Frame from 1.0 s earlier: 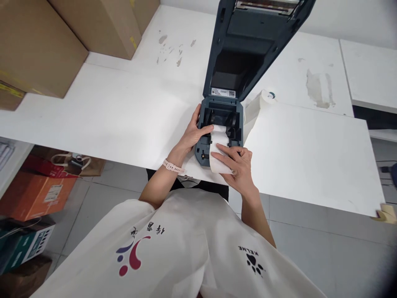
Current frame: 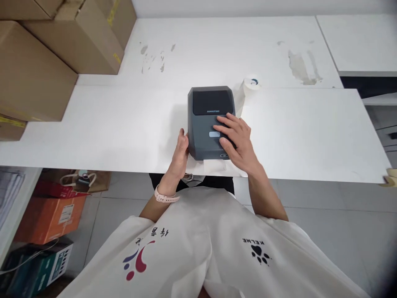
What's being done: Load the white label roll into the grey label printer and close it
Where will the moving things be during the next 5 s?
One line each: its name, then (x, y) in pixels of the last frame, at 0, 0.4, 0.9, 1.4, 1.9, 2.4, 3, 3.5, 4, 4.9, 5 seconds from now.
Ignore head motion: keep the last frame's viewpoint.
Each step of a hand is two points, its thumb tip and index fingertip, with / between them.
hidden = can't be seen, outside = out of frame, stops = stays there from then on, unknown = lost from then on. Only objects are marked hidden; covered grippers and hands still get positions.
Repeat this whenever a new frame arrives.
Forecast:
grey label printer with hinged lid: (211, 123) (211, 122) (211, 123) (212, 123) (215, 116) (208, 100) (207, 101) (208, 100) (208, 100) (207, 96) (206, 97)
small narrow white label roll: (208, 125) (208, 125) (208, 125) (208, 125) (208, 125) (208, 125) (214, 128) (256, 117) stops
large wide white label roll: (251, 86) (251, 86) (251, 86) (251, 86) (251, 86) (251, 86) (251, 86) (251, 86) (255, 85) (204, 114) (203, 116)
left hand: (183, 134)/(185, 124) (205, 142)/(194, 126) (215, 169)/(212, 181) (213, 179)/(207, 191) (187, 135)/(184, 121) (203, 125)/(191, 100) (196, 124)/(184, 99) stops
right hand: (224, 139)/(213, 128) (224, 138)/(212, 130) (222, 142)/(215, 134) (215, 146)/(212, 138) (238, 139)/(263, 96) (233, 37)/outside (214, 134)/(203, 126) (254, 120)/(253, 110) (244, 83)/(245, 78) (200, 127)/(196, 111) (202, 135)/(195, 118)

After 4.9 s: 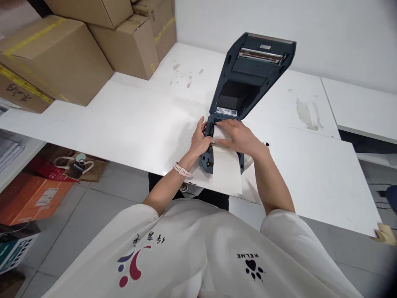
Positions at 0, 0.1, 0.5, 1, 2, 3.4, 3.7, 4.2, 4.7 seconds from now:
grey label printer with hinged lid: (226, 118) (225, 118) (226, 120) (226, 120) (226, 121) (228, 141) stops
left hand: (210, 140)/(204, 116) (211, 140)/(204, 116) (211, 139)/(205, 116) (211, 139)/(205, 116) (215, 160)/(206, 139) (219, 150)/(206, 130) (215, 152)/(204, 135) (225, 184)/(214, 194) (203, 163)/(200, 149)
right hand: (215, 142)/(214, 128) (217, 150)/(213, 134) (208, 180)/(209, 153) (204, 181)/(208, 153) (203, 184)/(208, 156) (238, 160)/(229, 149) (238, 160)/(229, 149) (237, 161)/(227, 152) (231, 169)/(236, 152)

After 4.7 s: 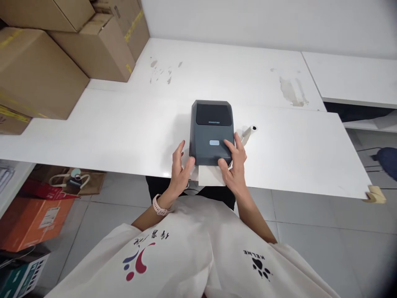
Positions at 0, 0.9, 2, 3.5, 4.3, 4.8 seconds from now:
grey label printer with hinged lid: (212, 132) (209, 109) stops
small narrow white label roll: (253, 129) (253, 129) (253, 129) (253, 129) (206, 128) (209, 131)
large wide white label roll: hidden (210, 126) (253, 103) (247, 101) stops
left hand: (192, 157)/(187, 143) (194, 132)/(190, 115) (195, 133)/(192, 118) (196, 133)/(193, 118) (196, 133)/(193, 119) (205, 130)/(195, 116)
right hand: (219, 158)/(222, 140) (243, 58)/outside (243, 112)/(249, 72) (255, 134)/(253, 131) (209, 135)/(204, 130) (207, 175)/(205, 152)

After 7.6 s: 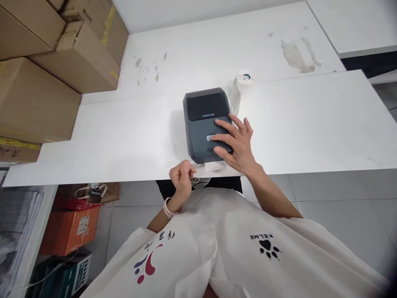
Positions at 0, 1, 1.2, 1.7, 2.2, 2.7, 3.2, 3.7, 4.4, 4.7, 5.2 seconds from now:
grey label printer with hinged lid: (208, 125) (201, 100) (202, 100) (203, 103) (203, 103) (203, 104) (200, 100) (201, 103) (201, 102) (202, 102) (208, 124)
small narrow white label roll: (206, 126) (206, 126) (205, 126) (272, 105) (248, 109) stops
large wide white label roll: (244, 81) (244, 81) (244, 81) (244, 81) (244, 81) (222, 103) (205, 119) stops
left hand: (187, 160)/(195, 176) (196, 130)/(184, 107) (192, 131)/(183, 106) (192, 132)/(182, 108) (192, 132)/(182, 109) (193, 132)/(182, 109) (192, 133)/(181, 110) (192, 131)/(186, 111) (202, 149)/(187, 136) (190, 146)/(182, 134) (197, 141)/(184, 126)
right hand: (213, 149)/(210, 141) (205, 99)/(199, 102) (206, 124)/(199, 123) (261, 117)/(261, 103) (251, 98)/(257, 79) unknown

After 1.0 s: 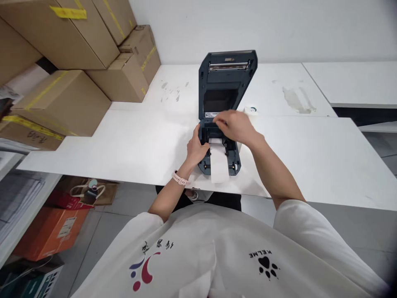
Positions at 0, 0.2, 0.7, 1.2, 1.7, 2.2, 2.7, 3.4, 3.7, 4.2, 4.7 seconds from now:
grey label printer with hinged lid: (215, 121) (215, 121) (215, 123) (216, 123) (216, 124) (214, 121) (214, 123) (215, 122) (218, 122) (220, 140) (220, 141)
small narrow white label roll: (215, 142) (214, 143) (274, 133) (253, 134) stops
large wide white label roll: (251, 113) (251, 113) (251, 113) (251, 113) (231, 126) (215, 137) stops
left hand: (206, 144)/(199, 124) (203, 145)/(198, 123) (203, 145)/(197, 125) (203, 146)/(197, 125) (203, 146)/(196, 125) (203, 146)/(196, 126) (203, 145)/(200, 127) (211, 161)/(197, 148) (201, 156)/(194, 146) (208, 153)/(197, 139) (208, 157)/(198, 142)
right hand: (219, 121)/(213, 122) (216, 141)/(209, 139) (265, 141)/(265, 130) (257, 126)/(262, 112) unknown

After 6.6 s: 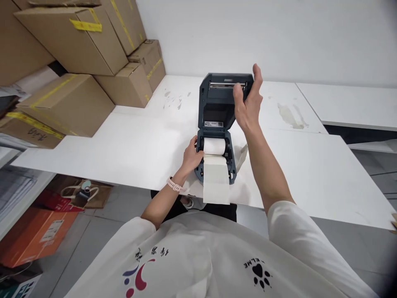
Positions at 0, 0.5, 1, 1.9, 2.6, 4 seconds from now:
small narrow white label roll: hidden hidden hidden (246, 149) (211, 147) (211, 151)
large wide white label roll: (214, 147) (213, 146) (252, 129) (243, 126) stops
right hand: (237, 87)/(255, 58) (209, 144)/(206, 132) (243, 143)/(238, 114) (250, 156)/(245, 149) (213, 152)/(207, 146) (214, 178)/(212, 173)

